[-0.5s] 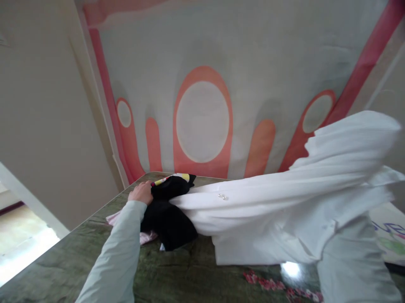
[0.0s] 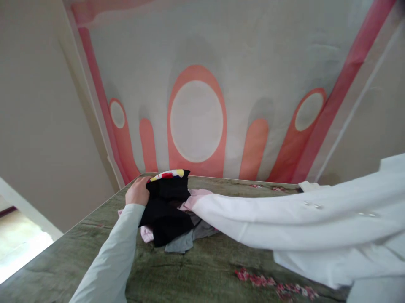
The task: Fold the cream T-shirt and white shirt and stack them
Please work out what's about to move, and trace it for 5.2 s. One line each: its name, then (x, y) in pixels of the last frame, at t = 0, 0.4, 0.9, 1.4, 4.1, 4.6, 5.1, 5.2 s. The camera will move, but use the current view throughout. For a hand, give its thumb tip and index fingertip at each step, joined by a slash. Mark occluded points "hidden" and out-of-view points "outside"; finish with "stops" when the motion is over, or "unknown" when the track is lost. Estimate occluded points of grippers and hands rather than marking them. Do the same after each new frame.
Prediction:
white shirt: hidden hidden (293, 207) (281, 210) (240, 234) (239, 234) (261, 233) (246, 235)
pile of black, pink and grey clothes: (166, 214) (168, 210) (140, 208) (130, 213) (149, 206) stops
left hand: (147, 189)/(154, 178) (213, 223)/(213, 196) (178, 210)/(181, 198) (196, 207)/(195, 191) unknown

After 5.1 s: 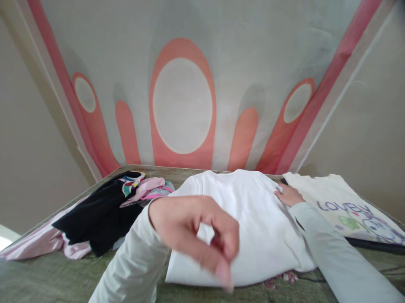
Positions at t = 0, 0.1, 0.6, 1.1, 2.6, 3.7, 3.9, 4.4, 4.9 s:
white shirt: (247, 223) (232, 226) (234, 223) (233, 222) (244, 215) (247, 205) (255, 229) (243, 234) (245, 235)
left hand: (230, 238)/(217, 241) (217, 191)/(210, 201) (186, 182)/(185, 183) (189, 185)/(186, 178) (187, 211)/(185, 217) (185, 196)/(185, 197) (172, 221)/(177, 223) (202, 222)/(208, 220) (201, 214)/(205, 212)
right hand: (276, 191)/(278, 185) (275, 192)/(276, 185) (281, 199)/(276, 193) (274, 190)/(277, 190) (313, 220)/(314, 223) (323, 201)/(314, 196) (362, 231)/(358, 229) (319, 265)/(305, 255) (325, 289)/(312, 281)

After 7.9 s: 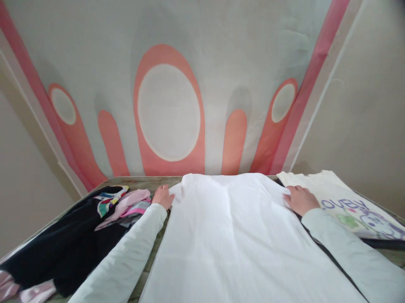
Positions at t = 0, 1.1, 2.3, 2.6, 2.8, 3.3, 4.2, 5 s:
white shirt: (231, 236) (235, 250) (235, 250) (235, 250) (235, 250) (235, 250) (235, 250) (236, 262)
left hand: (173, 194)/(168, 187) (201, 209)/(199, 195) (223, 238)/(223, 217) (218, 239)/(220, 219) (221, 244)/(224, 222) (230, 265)/(235, 234) (206, 299)/(215, 259) outside
right hand: (286, 194)/(288, 189) (276, 196)/(270, 192) unknown

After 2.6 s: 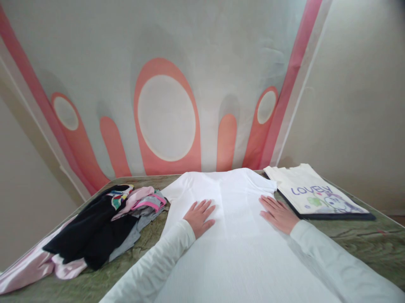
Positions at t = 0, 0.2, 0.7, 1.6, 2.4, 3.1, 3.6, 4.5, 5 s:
white shirt: (228, 232) (228, 232) (228, 232) (228, 232) (229, 237) (232, 232) (226, 200) (223, 201) (222, 199)
left hand: (214, 221)/(215, 206) (216, 224)/(219, 208) (223, 237)/(227, 216) (205, 261)/(212, 235) outside (207, 261)/(207, 229) (204, 202)/(204, 190) (190, 227)/(199, 223) (192, 223)/(196, 222)
right hand: (262, 212)/(259, 199) (263, 213)/(260, 200) (256, 228)/(248, 210) (282, 237)/(274, 224) outside (275, 238)/(267, 216) (253, 190)/(251, 183) (259, 225)/(255, 225) (259, 221)/(254, 222)

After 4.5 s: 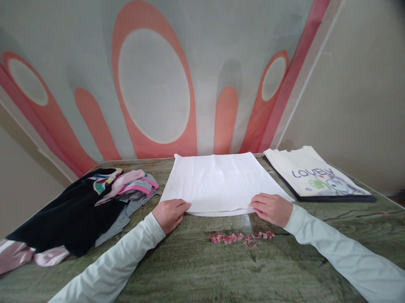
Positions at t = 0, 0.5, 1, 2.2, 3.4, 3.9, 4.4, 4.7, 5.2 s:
left hand: (182, 212)/(191, 208) (184, 208)/(188, 207) (185, 215)/(190, 215) (212, 223)/(208, 219) (229, 224)/(230, 214) (228, 220)/(236, 215) (228, 219)/(236, 215) (228, 220)/(236, 215) (230, 222)/(236, 215)
right hand: (256, 209)/(252, 209) (257, 205)/(251, 206) (266, 211)/(259, 211) (264, 220)/(251, 213) (268, 216)/(260, 212) (284, 206)/(277, 207) (292, 204)/(287, 206) (291, 198)/(288, 199) (266, 215)/(257, 211)

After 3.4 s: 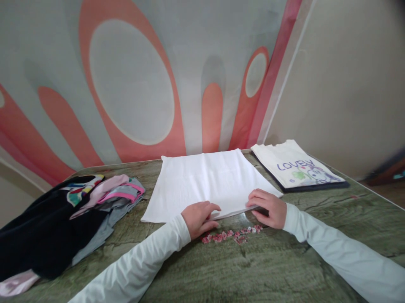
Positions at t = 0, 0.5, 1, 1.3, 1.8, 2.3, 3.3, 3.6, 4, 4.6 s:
left hand: (218, 224)/(219, 214) (217, 220)/(226, 214) (217, 219)/(226, 214) (217, 220)/(225, 214) (219, 222)/(225, 214) (218, 220)/(225, 214) (180, 225)/(186, 222) (177, 224)/(182, 222) (177, 226)/(180, 226) (206, 221)/(205, 219)
right hand: (255, 212)/(248, 209) (270, 200)/(264, 202) (278, 197)/(273, 200) (277, 192)/(274, 193) (254, 211)/(245, 208) (239, 212)/(236, 213) (243, 221)/(232, 216) stops

